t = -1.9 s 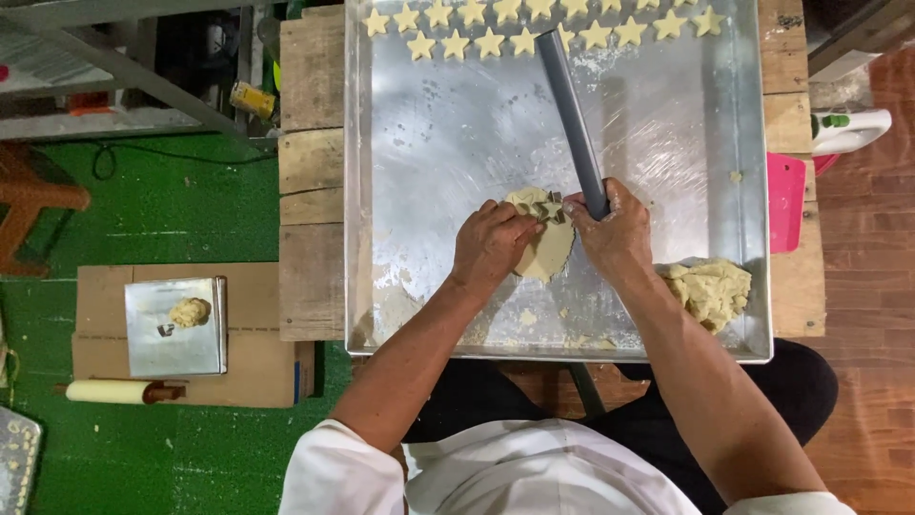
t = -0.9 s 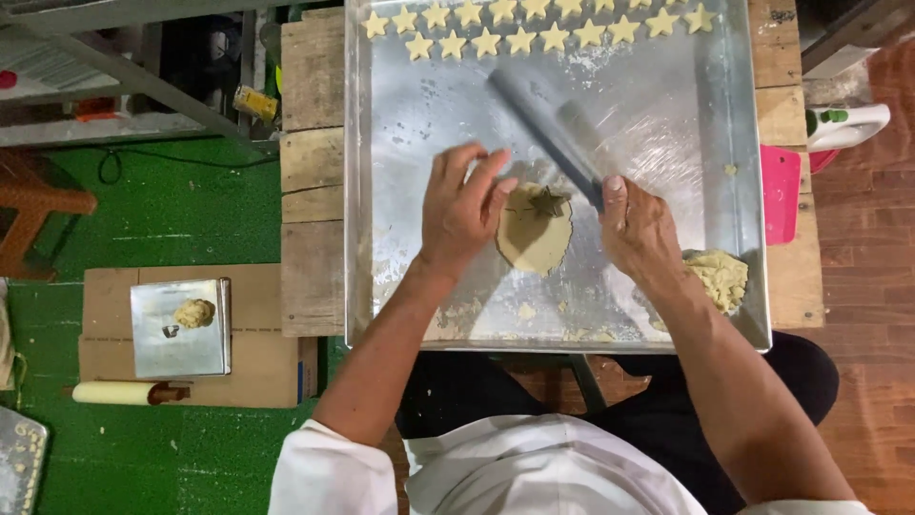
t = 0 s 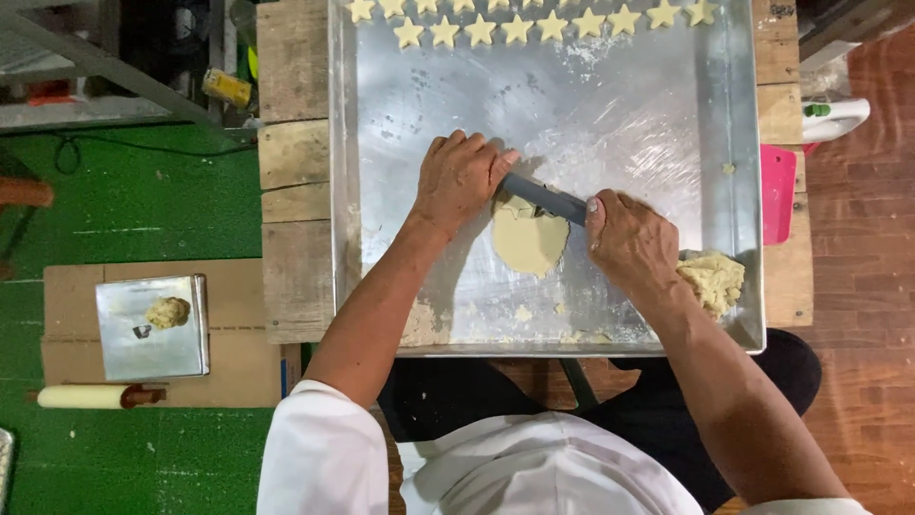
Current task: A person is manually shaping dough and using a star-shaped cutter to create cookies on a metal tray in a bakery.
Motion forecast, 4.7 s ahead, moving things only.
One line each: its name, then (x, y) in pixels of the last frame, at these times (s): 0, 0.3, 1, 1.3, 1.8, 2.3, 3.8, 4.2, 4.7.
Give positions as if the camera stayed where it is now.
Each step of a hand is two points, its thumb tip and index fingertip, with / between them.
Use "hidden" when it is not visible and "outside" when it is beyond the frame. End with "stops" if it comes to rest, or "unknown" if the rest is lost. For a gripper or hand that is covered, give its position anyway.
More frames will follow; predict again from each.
gray pipe rolling pin: (540, 196) (544, 196) (551, 194) (551, 192) (543, 209) (553, 193) (540, 205) (582, 145) (575, 149)
left hand: (517, 158)/(484, 171) (520, 158)/(489, 174) (512, 146)/(514, 140) (509, 144)/(511, 129) (502, 181)/(501, 159) (512, 144)/(514, 132) (505, 178)/(502, 151) (518, 193)/(512, 162) (537, 219)/(533, 210)
right hand: (593, 203)/(600, 214) (600, 201)/(598, 189) (604, 185)/(604, 138) (604, 181)/(606, 137) (588, 213)/(606, 168) (604, 182)/(607, 135) (583, 208)/(595, 160) (595, 201)/(614, 191) (597, 205)/(612, 195)

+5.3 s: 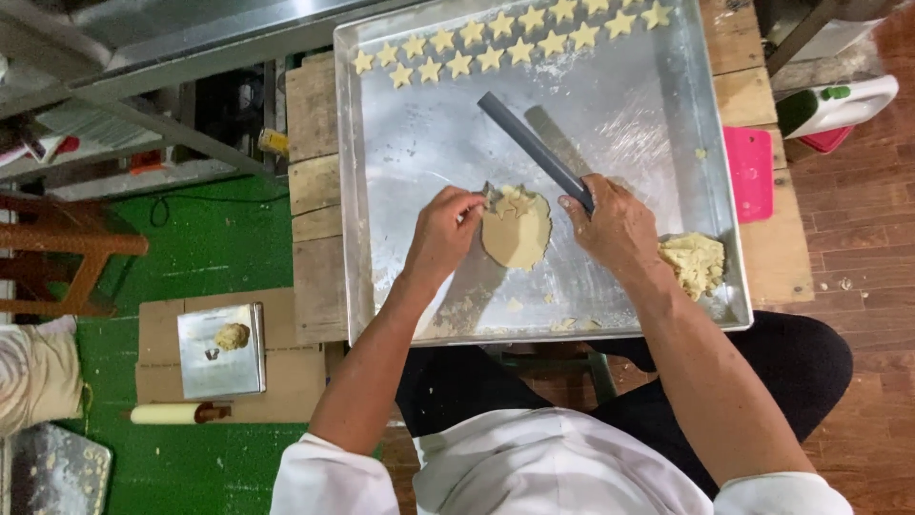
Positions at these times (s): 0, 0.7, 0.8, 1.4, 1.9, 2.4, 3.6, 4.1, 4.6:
metal star cookie cutter: (490, 197) (494, 227) stops
left hand: (482, 209)/(487, 203) (485, 241)/(489, 238) (485, 242)/(488, 238) (487, 236)/(487, 230) (491, 238)/(490, 233) (482, 235)/(489, 233) (491, 240)/(494, 231) stops

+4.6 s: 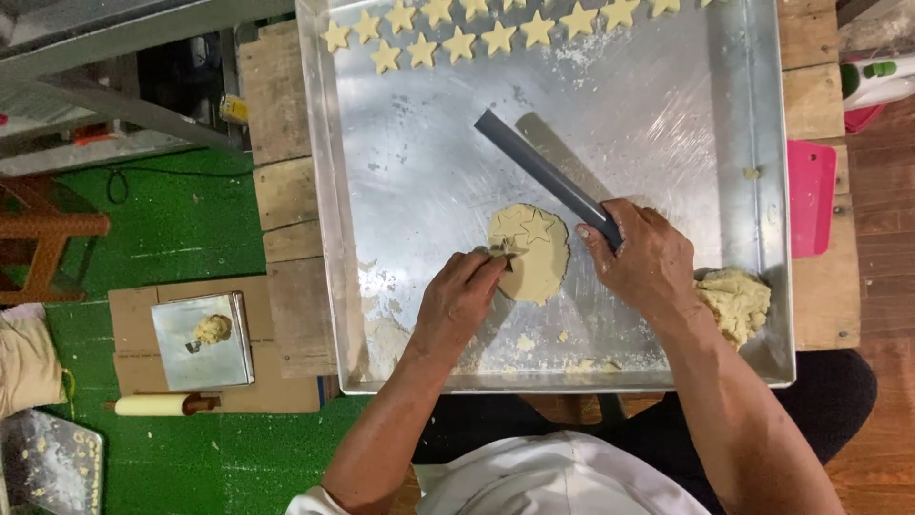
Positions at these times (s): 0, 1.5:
gray pipe rolling pin: (555, 185) (510, 268)
left hand: (502, 271)/(505, 264) (466, 246)/(446, 250)
right hand: (591, 226)/(604, 217) (569, 251)/(580, 263)

